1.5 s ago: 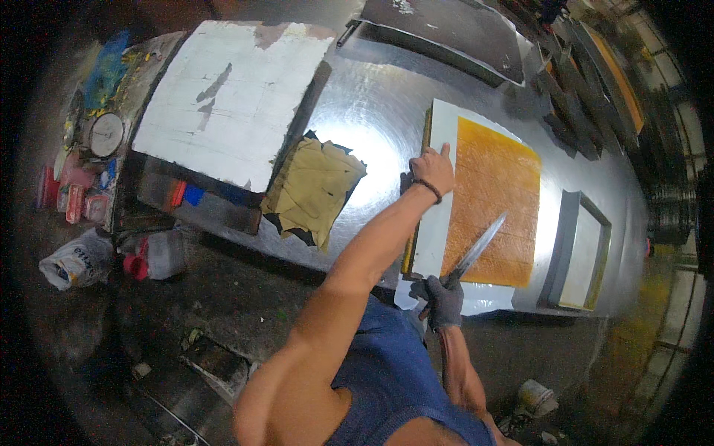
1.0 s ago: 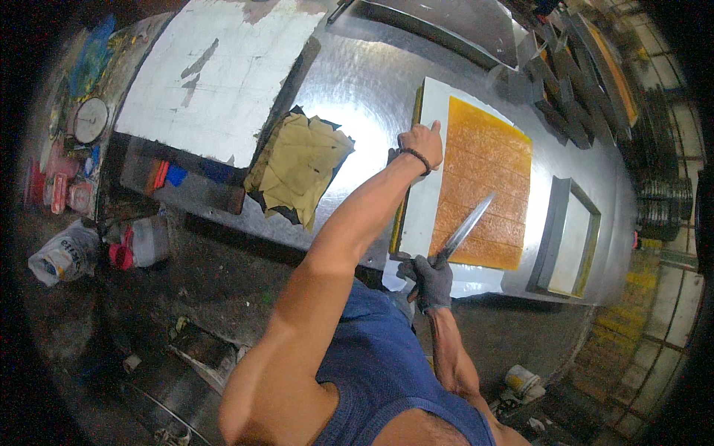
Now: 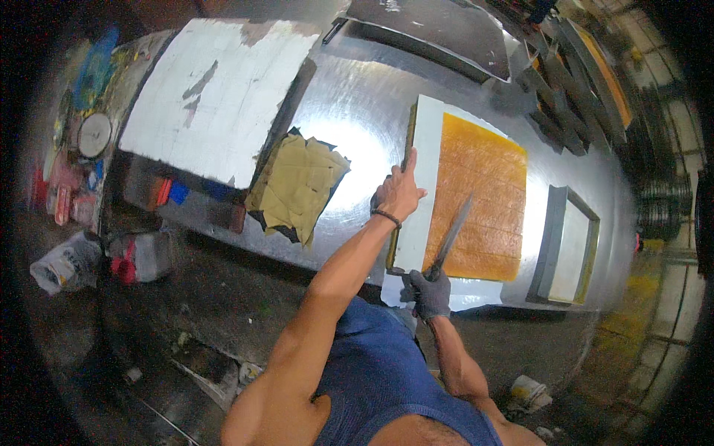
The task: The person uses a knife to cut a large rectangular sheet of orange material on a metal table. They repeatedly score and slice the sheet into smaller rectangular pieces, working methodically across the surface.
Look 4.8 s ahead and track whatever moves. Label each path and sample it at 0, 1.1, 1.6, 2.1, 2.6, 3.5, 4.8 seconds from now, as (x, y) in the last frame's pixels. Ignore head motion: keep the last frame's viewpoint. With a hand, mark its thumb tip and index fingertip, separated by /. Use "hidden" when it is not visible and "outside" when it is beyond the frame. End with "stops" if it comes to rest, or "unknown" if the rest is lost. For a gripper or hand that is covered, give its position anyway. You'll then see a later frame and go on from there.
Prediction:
long kitchen knife: (448, 242) (435, 145) (439, 144) (438, 142) (430, 162) (427, 198) (422, 241)
flat pale metal ruler: (421, 187) (406, 179) (406, 181) (405, 179) (402, 179) (400, 178) (388, 187)
left hand: (423, 194)/(409, 154) (402, 204)/(411, 152) (402, 206)/(411, 153) (399, 203)/(412, 152) (396, 198)/(410, 151) (400, 203)/(409, 149) (393, 195)/(400, 144)
right hand: (415, 273)/(419, 276) (425, 157)/(435, 150) (426, 160)/(436, 153) (427, 165)/(432, 160) (417, 184)/(429, 174) (421, 213)/(426, 208) (412, 263)/(420, 251)

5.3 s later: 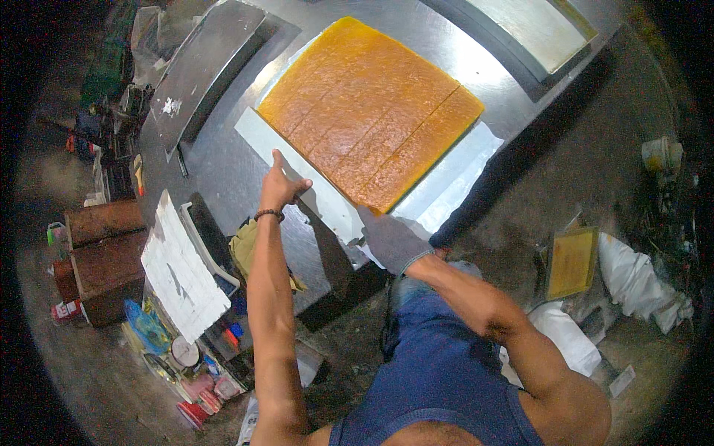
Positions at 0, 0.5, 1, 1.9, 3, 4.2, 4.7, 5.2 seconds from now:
long kitchen knife: (356, 206) (380, 227) (394, 236) (492, 141) (377, 183) (408, 144) (408, 146) (400, 138)
flat pale metal ruler: (303, 186) (301, 182) (300, 181) (299, 177) (304, 170) (326, 143) stops
left hand: (312, 185)/(274, 156) (309, 184)/(272, 155) (307, 181)/(272, 150) (307, 184)/(270, 152) (323, 160)/(277, 150) (349, 133)/(300, 125) (355, 144)/(309, 122) (355, 152)/(310, 125)
right hand: (375, 241)/(368, 212) (390, 252)/(386, 228) (405, 267)/(399, 241) (499, 190)/(502, 170) (388, 233)/(401, 223) (400, 200)/(409, 192) (401, 197)/(412, 195) (406, 191)/(415, 188)

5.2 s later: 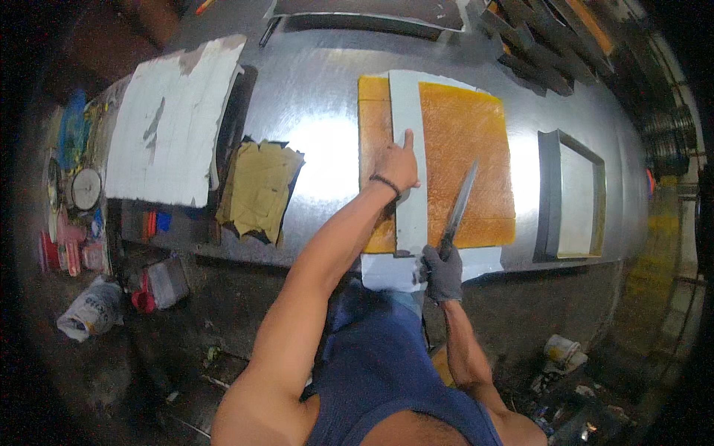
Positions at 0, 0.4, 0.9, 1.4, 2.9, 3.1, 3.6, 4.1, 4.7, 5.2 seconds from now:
long kitchen knife: (457, 212) (436, 131) (419, 109) (419, 111) (418, 152) (417, 144) (421, 172) (419, 196) (421, 200) (420, 234)
flat pale metal ruler: (411, 162) (401, 160) (398, 160) (396, 161) (389, 163) (386, 162) (384, 161) stops
left hand: (414, 184)/(405, 133) (407, 190)/(399, 134) (401, 193)/(397, 135) (400, 193)/(395, 136) (378, 171)/(389, 133) (382, 179)/(387, 132) (386, 186)/(389, 128) (385, 185)/(387, 127) (387, 181)/(388, 124) (382, 178)/(386, 121)
right hand: (428, 247)/(433, 250) (435, 166)/(445, 146) (413, 132)/(422, 118) (412, 141)/(422, 124) (412, 169)/(420, 157) (411, 179)/(419, 167) (416, 195)/(421, 184) (414, 218)/(419, 208) (413, 240)/(417, 225) (415, 265)/(420, 242)

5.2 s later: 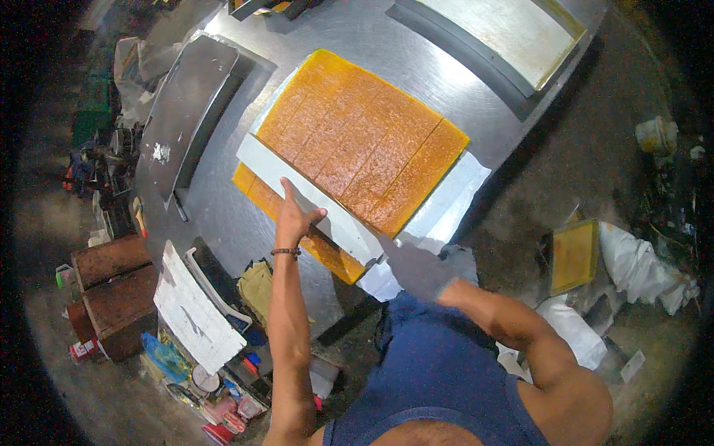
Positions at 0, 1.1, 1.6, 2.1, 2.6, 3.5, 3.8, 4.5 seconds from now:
long kitchen knife: (374, 233) (389, 244) (396, 245) (439, 219) (380, 193) (402, 158) (403, 160) (415, 161)
flat pale metal ruler: (306, 203) (306, 202) (306, 201) (308, 199) (313, 194) (332, 168) (331, 166) (335, 160)
left hand: (323, 212)/(278, 179) (321, 211)/(277, 180) (317, 209)/(276, 177) (326, 201)/(277, 179) (330, 181)/(278, 175) (353, 156)/(302, 151) (353, 155)/(300, 150) (359, 154)/(305, 146)
right hand: (393, 260)/(383, 236) (415, 275)/(407, 252) (416, 272)/(407, 251) (453, 277)/(461, 259) (385, 243)/(400, 232) (409, 216)/(418, 211) (408, 217)/(417, 210) (415, 211)/(425, 207)

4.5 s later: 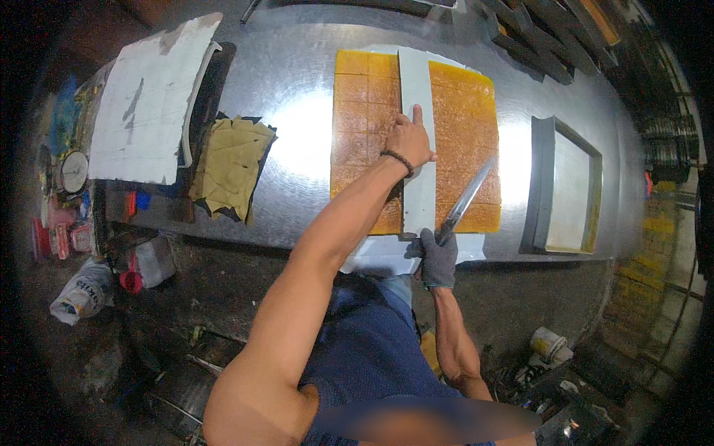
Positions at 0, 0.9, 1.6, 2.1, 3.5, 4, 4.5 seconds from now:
long kitchen knife: (462, 205) (446, 114) (427, 93) (430, 100) (427, 119) (427, 153) (427, 172)
flat pale metal ruler: (419, 140) (409, 143) (404, 141) (401, 143) (394, 141) (390, 138) (387, 138)
left hand: (435, 157)/(411, 106) (414, 167)/(405, 109) (403, 169)/(403, 109) (398, 165)/(401, 109) (385, 150)/(395, 105) (392, 161)/(394, 103) (391, 158)/(395, 100)
right hand: (425, 231)/(431, 235) (442, 154)/(452, 132) (418, 123)/(429, 105) (422, 124)/(431, 108) (421, 150)/(427, 136) (422, 175)/(429, 162) (422, 194)/(427, 183)

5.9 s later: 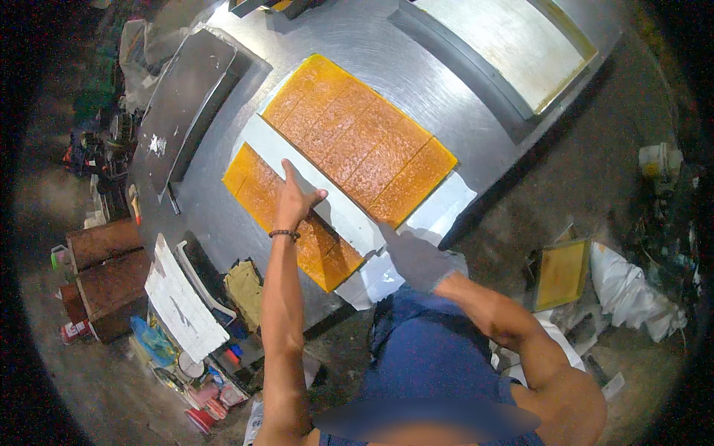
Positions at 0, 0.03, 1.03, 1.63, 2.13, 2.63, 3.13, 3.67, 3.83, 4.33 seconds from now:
long kitchen knife: (374, 220) (379, 222) (404, 246) (471, 298) (385, 186) (418, 169) (417, 154) (421, 162) (426, 157) (421, 156)
flat pale metal ruler: (311, 188) (312, 185) (309, 186) (307, 184) (316, 179) (335, 156) (336, 153) (339, 147) stops
left hand: (325, 193)/(281, 162) (325, 192)/(281, 161) (321, 188)/(278, 158) (315, 188)/(275, 156) (337, 167)/(285, 157) (359, 147)/(304, 137) (362, 142)/(308, 134) (367, 142)/(314, 129) (369, 144)/(314, 127) (367, 150)/(314, 130)
right hand: (403, 261)/(393, 230) (406, 263)/(395, 232) (420, 276)/(413, 249) (477, 311)/(476, 290) (385, 236)/(397, 229) (406, 215)/(417, 211) (411, 211)/(419, 205) (412, 211)/(419, 208) (414, 208)/(422, 204) (415, 208)/(424, 203)

